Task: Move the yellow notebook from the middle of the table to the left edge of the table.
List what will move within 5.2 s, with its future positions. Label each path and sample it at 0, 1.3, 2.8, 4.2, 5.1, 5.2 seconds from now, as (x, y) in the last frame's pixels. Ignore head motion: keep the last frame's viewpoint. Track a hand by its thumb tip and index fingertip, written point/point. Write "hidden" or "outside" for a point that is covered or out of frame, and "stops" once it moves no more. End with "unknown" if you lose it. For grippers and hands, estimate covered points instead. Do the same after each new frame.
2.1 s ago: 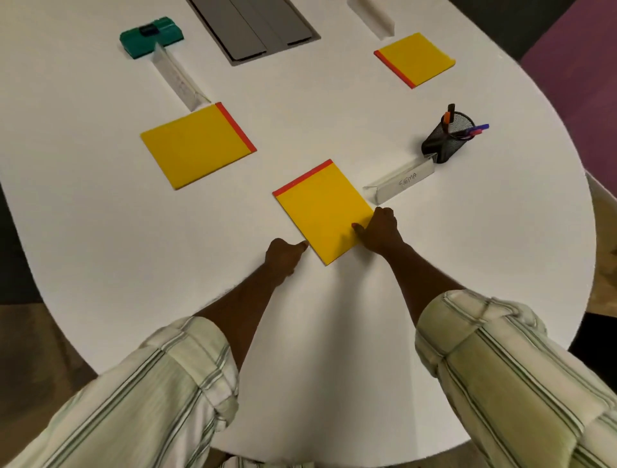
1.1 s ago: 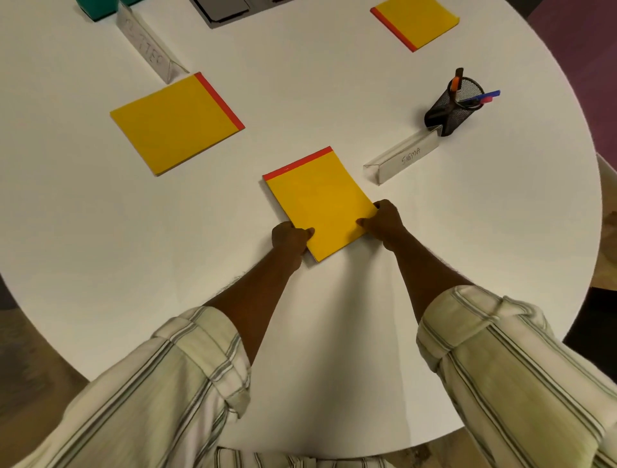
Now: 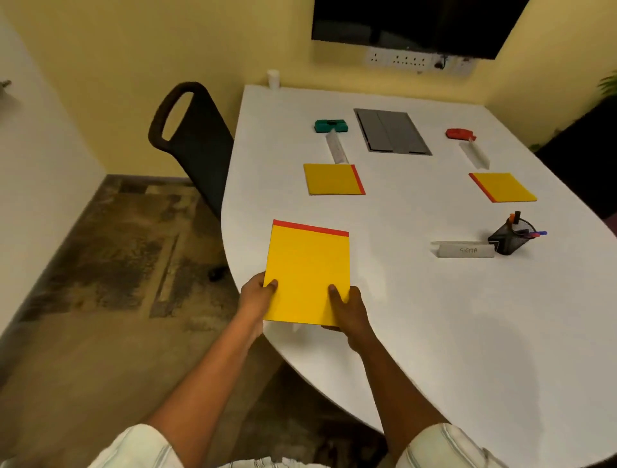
yellow notebook with red binding: (308, 272) (48, 129) (153, 53) (292, 76) (319, 100) (318, 102)
left hand: (267, 278)/(269, 272) outside (108, 27)/(115, 26) (258, 43)/(263, 47) (289, 48)/(294, 52) (291, 49)/(295, 53)
right hand: (328, 285)/(335, 287) (41, 127)/(60, 115) (137, 33)/(147, 32) (267, 52)/(276, 58) (303, 78)/(308, 83) (302, 80)/(308, 85)

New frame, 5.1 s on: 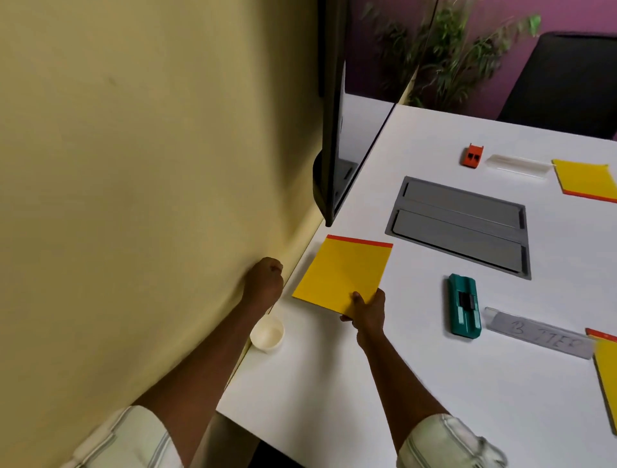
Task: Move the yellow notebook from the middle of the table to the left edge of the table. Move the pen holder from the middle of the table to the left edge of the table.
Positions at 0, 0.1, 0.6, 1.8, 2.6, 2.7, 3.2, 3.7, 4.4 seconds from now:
yellow notebook with red binding: (344, 274) (340, 275) (326, 282) (325, 286) (322, 280) (322, 280) (322, 280) (322, 280) hidden
left hand: (270, 274)/(281, 268) (272, 271)/(280, 267) (292, 270)/(289, 258) (295, 283)/(294, 263) (314, 364)/(318, 344) (312, 396)/(315, 367) outside unknown
right hand: (355, 293)/(366, 288) (351, 293)/(361, 289) (334, 292)/(346, 289) (345, 309)/(356, 302) (373, 360)/(386, 351) (373, 393)/(388, 380) outside unknown

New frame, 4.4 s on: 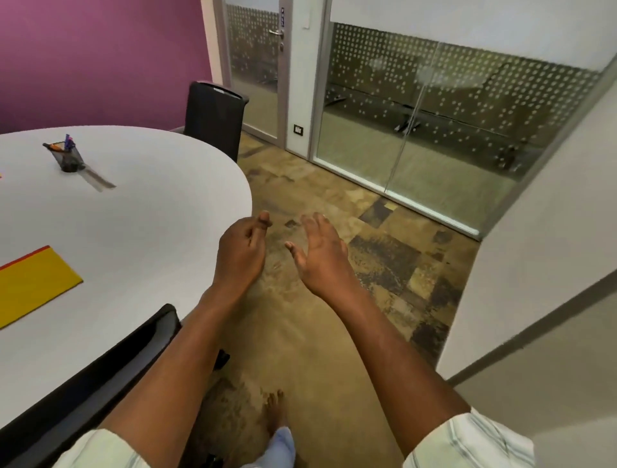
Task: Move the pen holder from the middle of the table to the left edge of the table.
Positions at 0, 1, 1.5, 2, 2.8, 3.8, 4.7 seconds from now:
left hand: (261, 213)/(273, 226) (329, 123)/(312, 122) (330, 102)/(314, 95) (307, 74)/(293, 73) (271, 56)/(255, 59) (194, 39)/(179, 45) (118, 42)/(104, 51)
right hand: (289, 239)/(305, 212) (335, 134)/(343, 126) (331, 109)/(337, 100) (308, 83)/(312, 77) (271, 63)/(270, 55) (192, 50)/(189, 44) (115, 48)/(104, 42)

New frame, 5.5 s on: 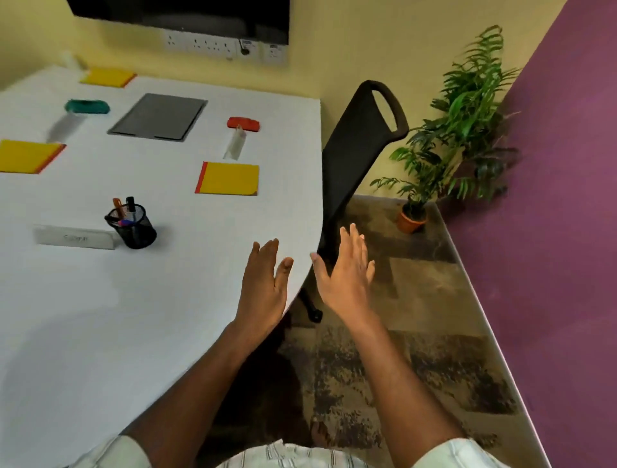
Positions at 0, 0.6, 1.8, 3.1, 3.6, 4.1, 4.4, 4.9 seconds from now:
black mesh pen holder with pens: (132, 227) (132, 227) (129, 221) (199, 278) outside hidden hidden hidden
left hand: (288, 258)/(276, 236) (180, 228)/(155, 236) (136, 224)/(115, 216) (230, 279)/(169, 270) outside unknown
right hand: (312, 250)/(340, 223) (233, 216)/(249, 190) (136, 230)/(136, 212) (217, 289)/(197, 265) outside unknown

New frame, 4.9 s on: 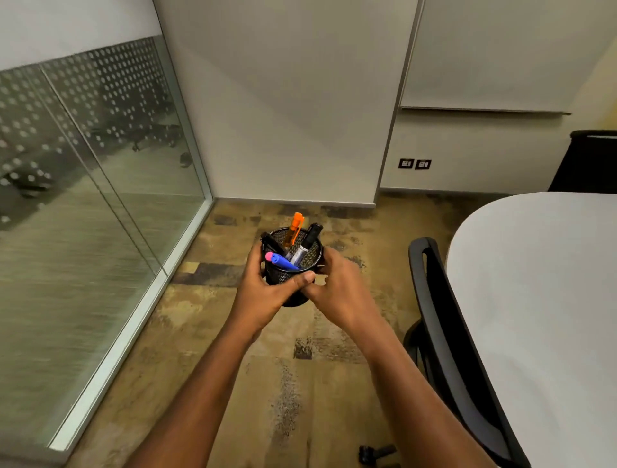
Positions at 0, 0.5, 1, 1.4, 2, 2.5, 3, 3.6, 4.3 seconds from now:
black mesh pen holder with pens: (292, 264) (306, 162) (350, 127) (385, 103) (430, 82) (477, 77) (527, 82) (583, 79) outside
left hand: (313, 278)/(288, 242) (313, 171)/(306, 151) (354, 128)/(351, 119) (389, 105)/(386, 98) (429, 83)/(434, 77) (477, 77)/(483, 70) (524, 82)/(533, 78) (573, 78)/(587, 76) outside
right hand: (300, 283)/(298, 255) (308, 174)/(311, 157) (349, 139)/(359, 124) (376, 113)/(394, 102) (418, 89)/(439, 80) (467, 84)/(485, 76) (515, 90)/(535, 84) (570, 85)/(590, 80) outside

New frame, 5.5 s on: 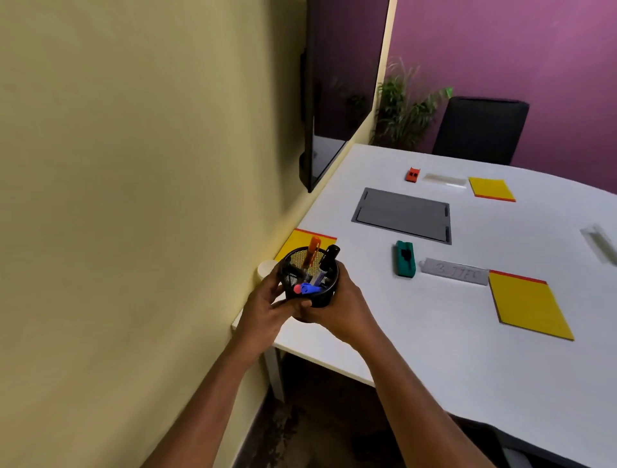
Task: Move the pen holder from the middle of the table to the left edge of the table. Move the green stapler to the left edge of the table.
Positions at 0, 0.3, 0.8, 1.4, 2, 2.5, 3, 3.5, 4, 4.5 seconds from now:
black mesh pen holder with pens: (309, 278) (328, 237) (341, 201) (366, 178) (350, 176) (342, 180) (342, 183) stops
left hand: (309, 300)/(302, 261) (326, 259)/(319, 228) (343, 219)/(338, 196) (368, 194)/(350, 180) (348, 204)/(334, 199) (335, 206)/(327, 203) (335, 211)/(326, 207) (333, 215)/(324, 210) (344, 215)/(334, 211) (362, 232)/(353, 226)
right hand: (294, 306)/(316, 259) (312, 263)/(330, 231) (328, 224)/(356, 198) (353, 195)/(370, 184) (340, 188)/(351, 182) (334, 190)/(345, 185) (334, 192)/(345, 188) (332, 202)/(346, 197) (340, 212)/(349, 209) (363, 226)/(369, 222)

